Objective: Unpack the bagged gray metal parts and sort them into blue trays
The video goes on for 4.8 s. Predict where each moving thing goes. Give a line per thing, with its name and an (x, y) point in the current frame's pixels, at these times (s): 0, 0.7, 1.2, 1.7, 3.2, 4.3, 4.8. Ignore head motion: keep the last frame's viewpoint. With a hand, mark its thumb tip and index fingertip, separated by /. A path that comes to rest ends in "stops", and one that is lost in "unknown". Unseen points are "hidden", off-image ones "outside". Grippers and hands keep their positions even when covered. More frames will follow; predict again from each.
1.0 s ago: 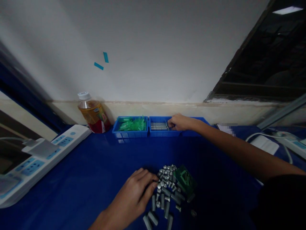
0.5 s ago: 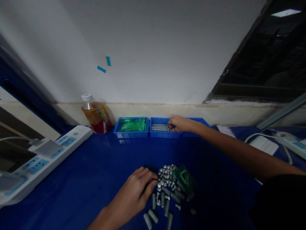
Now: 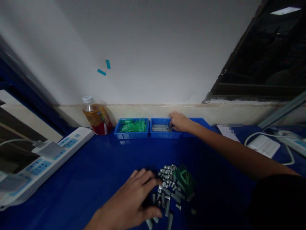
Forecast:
gray metal cylinder: (149, 224) (149, 224) (149, 224) (149, 224) (167, 193) (171, 126) hidden
gray metal cylinder: (155, 219) (155, 219) (155, 219) (155, 219) (155, 219) (155, 219) (151, 182)
left hand: (160, 210)/(162, 186) outside/(159, 184) outside/(152, 198) (142, 215)/(150, 201) (162, 185)/(160, 196) (144, 198)/(150, 193) (147, 182)/(147, 184)
right hand: (173, 127)/(171, 126) (173, 127)/(172, 124) (177, 132)/(176, 133) (180, 177)/(179, 179) (174, 201)/(169, 193) (175, 129)/(174, 130) (172, 127)/(171, 128)

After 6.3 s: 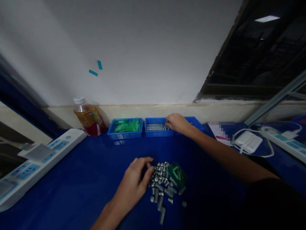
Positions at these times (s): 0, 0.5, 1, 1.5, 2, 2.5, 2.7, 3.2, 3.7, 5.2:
left hand: (152, 167)/(154, 162) (153, 172)/(155, 172) (154, 173)/(156, 174) (153, 173)/(155, 174) stops
right hand: (167, 124)/(168, 124) (170, 128)/(168, 129) (169, 129)/(168, 129) (166, 130)/(166, 128) (170, 127)/(163, 130) (171, 129)/(162, 131) (171, 128)/(162, 130) (170, 128)/(162, 130) (170, 128)/(162, 130) (176, 167)/(169, 166)

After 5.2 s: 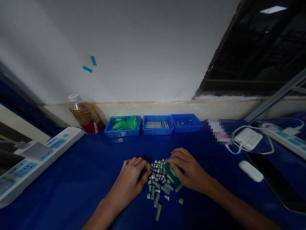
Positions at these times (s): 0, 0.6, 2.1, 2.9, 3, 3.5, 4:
small silver screw: (151, 169) (162, 151) hidden hidden hidden hidden hidden
small silver screw: hidden hidden (149, 155) (154, 153) (154, 151) (183, 120) hidden
left hand: (149, 171)/(150, 172) (160, 147)/(158, 152) (147, 157)/(150, 158) (153, 154)/(156, 155) (154, 155)/(156, 156) (156, 158)/(155, 158) (154, 154)/(155, 145)
right hand: (173, 165)/(166, 164) (162, 153)/(162, 153) (158, 150)/(156, 149) (156, 154)/(154, 155) (157, 152)/(155, 154) (184, 120)/(186, 122) (156, 156)/(153, 155)

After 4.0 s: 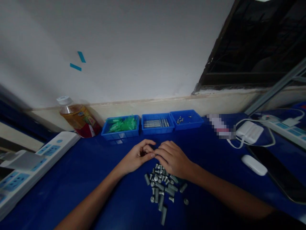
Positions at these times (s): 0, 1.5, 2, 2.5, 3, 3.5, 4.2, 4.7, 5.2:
small silver screw: hidden (154, 152) (155, 151) (181, 119) hidden hidden hidden hidden hidden
small silver screw: hidden hidden hidden (159, 158) (158, 158) (155, 152) (183, 120) hidden hidden
small silver screw: hidden hidden hidden hidden hidden hidden (161, 161) (159, 159) (157, 154)
left hand: (156, 155)/(155, 145) (156, 151)/(154, 154) (157, 153)/(157, 156) (159, 159)/(159, 160) (158, 160)/(162, 159) (156, 154)/(156, 139) (158, 161)/(160, 162) (159, 161)/(158, 160) (158, 157)/(156, 153)
right hand: (157, 157)/(154, 156) (158, 156)/(152, 154) (158, 155)/(153, 153) (182, 121)/(181, 122) (166, 142)/(164, 141) (160, 154)/(154, 152) (184, 122)/(185, 122) (161, 152)/(158, 150) (161, 156)/(155, 155)

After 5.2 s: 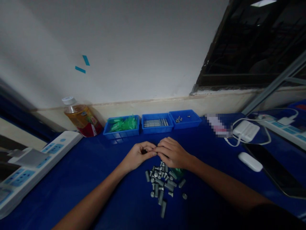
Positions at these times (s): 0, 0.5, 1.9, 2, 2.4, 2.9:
small silver screw: (156, 151) (179, 119) hidden hidden hidden hidden
small silver screw: hidden hidden (158, 153) (158, 152) (147, 138) hidden
left hand: (157, 154)/(156, 150) (160, 166)/(164, 161) (158, 152)/(161, 151) (159, 153)/(161, 152) (149, 140)/(149, 139) (147, 135)/(144, 134)
right hand: (160, 153)/(155, 153) (180, 121)/(181, 122) (168, 129)/(170, 122) stops

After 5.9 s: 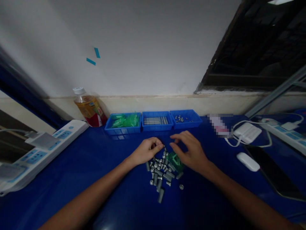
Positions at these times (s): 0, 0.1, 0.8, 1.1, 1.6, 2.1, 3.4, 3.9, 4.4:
small silver screw: (164, 146) (164, 148) (166, 148) (165, 149) (165, 149) (182, 115) hidden hidden hidden
left hand: (164, 146)/(162, 149) (164, 147)/(163, 150) (165, 150)/(165, 142) (165, 151)/(164, 149) (163, 149)/(164, 151) (163, 154)/(168, 153) (162, 145)/(160, 145) (159, 142)/(160, 144) unknown

